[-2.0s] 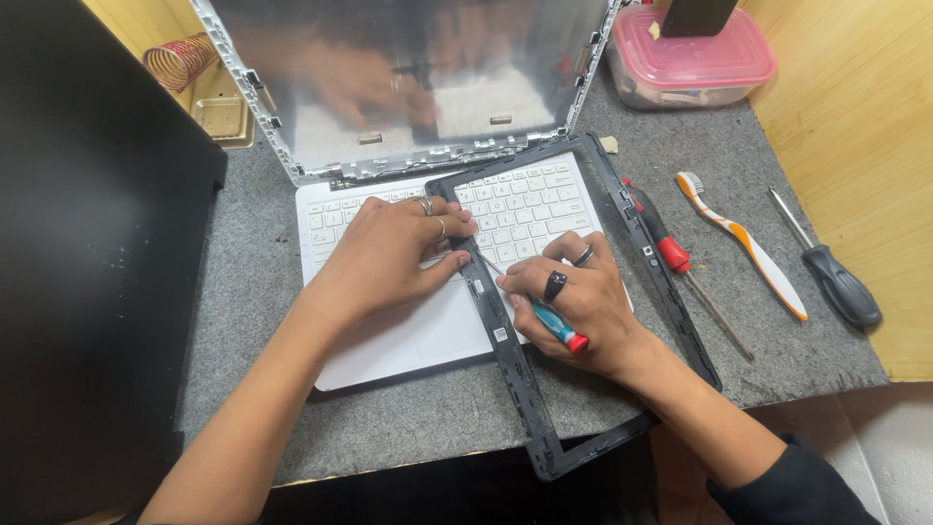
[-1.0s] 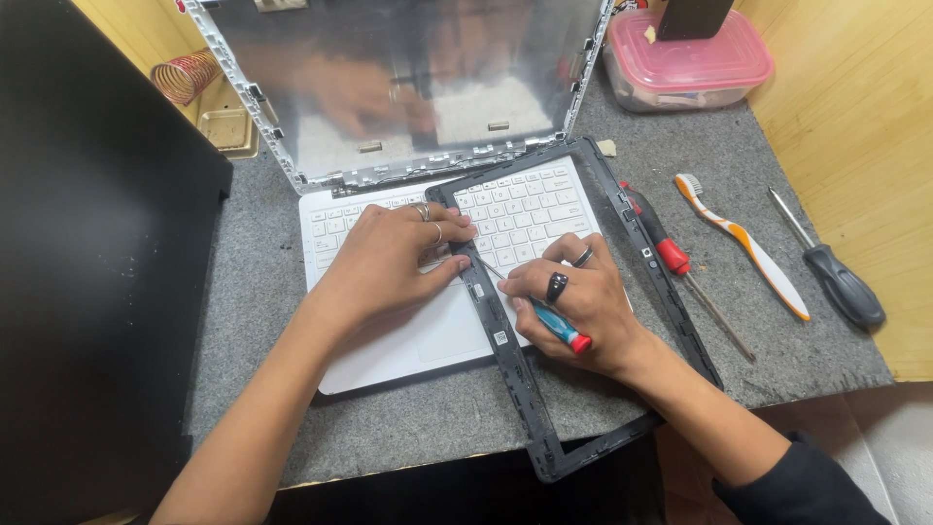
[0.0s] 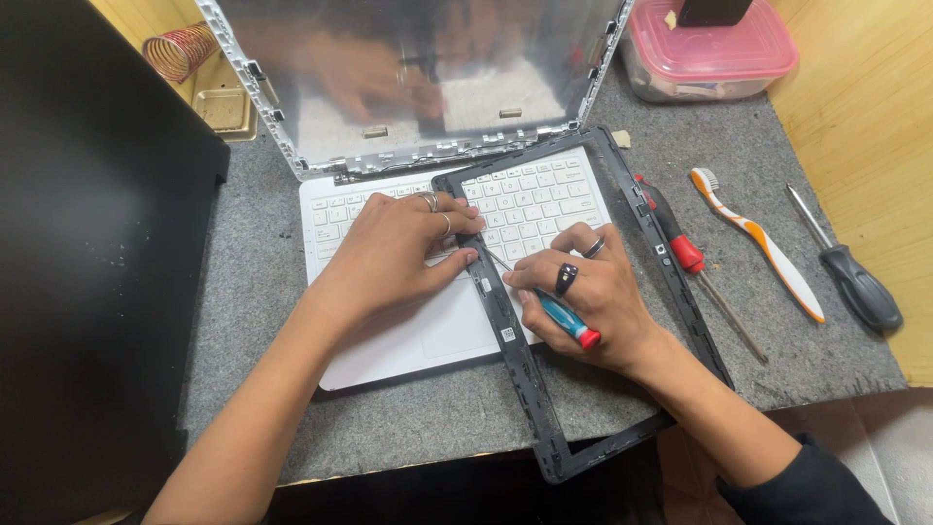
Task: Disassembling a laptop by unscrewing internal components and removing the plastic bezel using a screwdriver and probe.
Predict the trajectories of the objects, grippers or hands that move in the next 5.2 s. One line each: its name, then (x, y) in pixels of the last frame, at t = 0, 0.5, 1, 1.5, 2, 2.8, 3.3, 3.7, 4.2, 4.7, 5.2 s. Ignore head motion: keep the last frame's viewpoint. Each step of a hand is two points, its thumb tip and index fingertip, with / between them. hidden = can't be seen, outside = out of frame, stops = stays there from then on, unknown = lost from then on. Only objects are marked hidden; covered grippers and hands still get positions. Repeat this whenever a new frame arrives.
right hand: (521, 293)/(511, 291) (530, 290)/(521, 278) (529, 289)/(524, 285) (527, 284)/(524, 286) (526, 293)/(525, 293) (529, 290)/(528, 292) (528, 287)/(527, 289) (525, 289)/(526, 291) (523, 280)/(522, 281) (533, 283)/(529, 285) (528, 291)/(529, 291)

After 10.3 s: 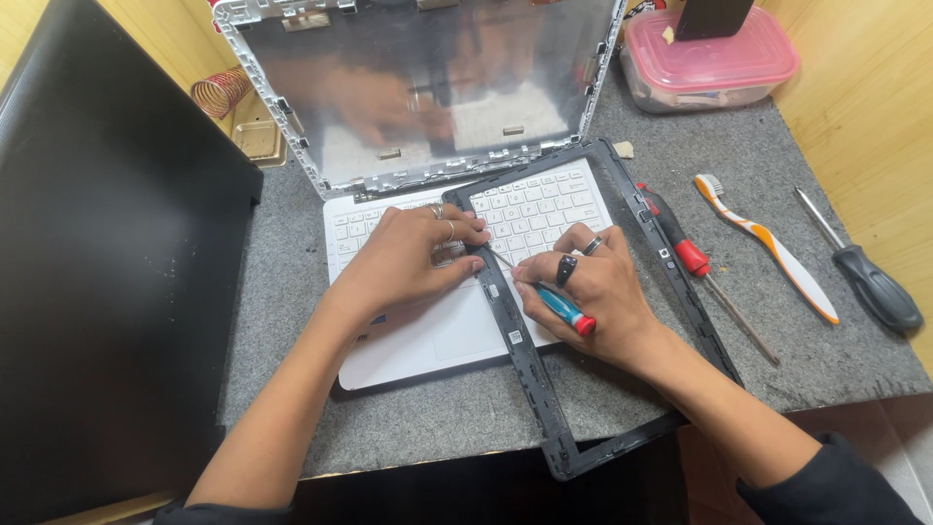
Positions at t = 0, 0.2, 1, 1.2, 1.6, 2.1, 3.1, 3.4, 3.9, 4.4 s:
small teal screwdriver with red cap: (555, 303) (554, 299) (568, 302) (581, 301) (585, 297) (578, 298) (577, 287) (556, 226) (549, 249) (554, 279)
left hand: (480, 260)/(484, 246) (480, 260)/(484, 246) (474, 244)/(485, 238) (482, 253)/(492, 243) (482, 243)/(488, 239) (470, 229)/(470, 228) (449, 190)/(441, 220) (439, 199)/(440, 203) (432, 193)/(422, 222) (442, 206)/(446, 207)
right hand: (519, 286)/(524, 289) (518, 282)/(520, 285) (530, 283)/(525, 281) (541, 278)/(533, 276) (546, 273)/(538, 270) (541, 275)/(537, 273) (538, 267)/(535, 262) (512, 207)/(508, 198) (503, 241)/(504, 236) (506, 270)/(515, 270)

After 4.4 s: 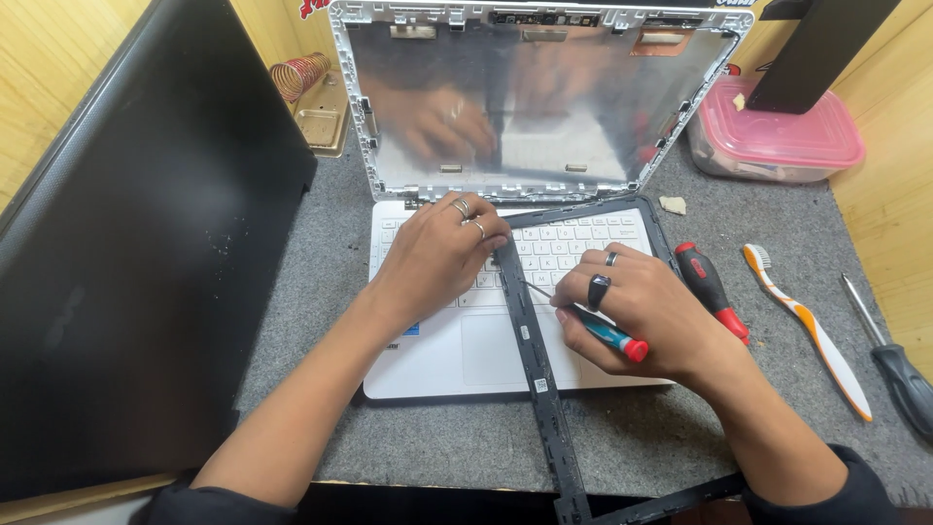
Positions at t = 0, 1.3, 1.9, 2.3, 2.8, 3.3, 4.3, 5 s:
small teal screwdriver with red cap: (604, 330) (570, 355) stops
black plastic screen bezel: (541, 385) (523, 379) stops
left hand: (496, 233)/(500, 234) (500, 257)/(500, 258) stops
right hand: (556, 312)/(563, 312) (529, 323)/(539, 322) (537, 329)/(547, 329) (533, 330)/(544, 331) (533, 324)/(544, 323) (534, 322)/(543, 320) (535, 318)/(545, 321) (538, 323)/(550, 325)

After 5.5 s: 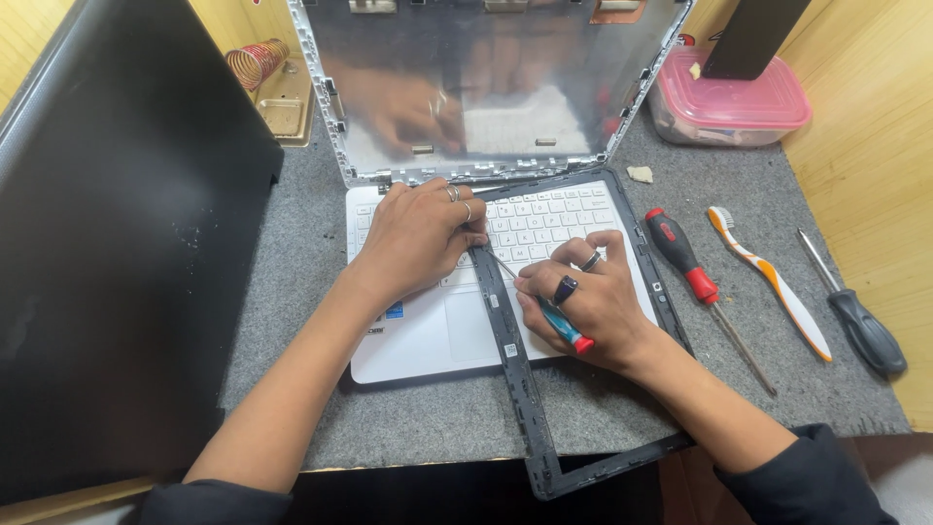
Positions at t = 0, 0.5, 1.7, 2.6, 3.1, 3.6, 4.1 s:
small teal screwdriver with red cap: (557, 321) (557, 318) (549, 320) (598, 270) (591, 270) (588, 274) (590, 277)
left hand: (481, 233)/(479, 236) (480, 234)/(478, 237) (479, 232)/(479, 235) (488, 247)/(490, 245) (486, 250)/(482, 245) (478, 225)/(471, 238) (419, 168)/(401, 223)
right hand: (521, 291)/(530, 295) (518, 289)/(530, 294) (515, 289)/(525, 294) (573, 248)/(579, 229) (565, 245)/(577, 224) (561, 249)/(566, 226) (561, 254)/(564, 237)

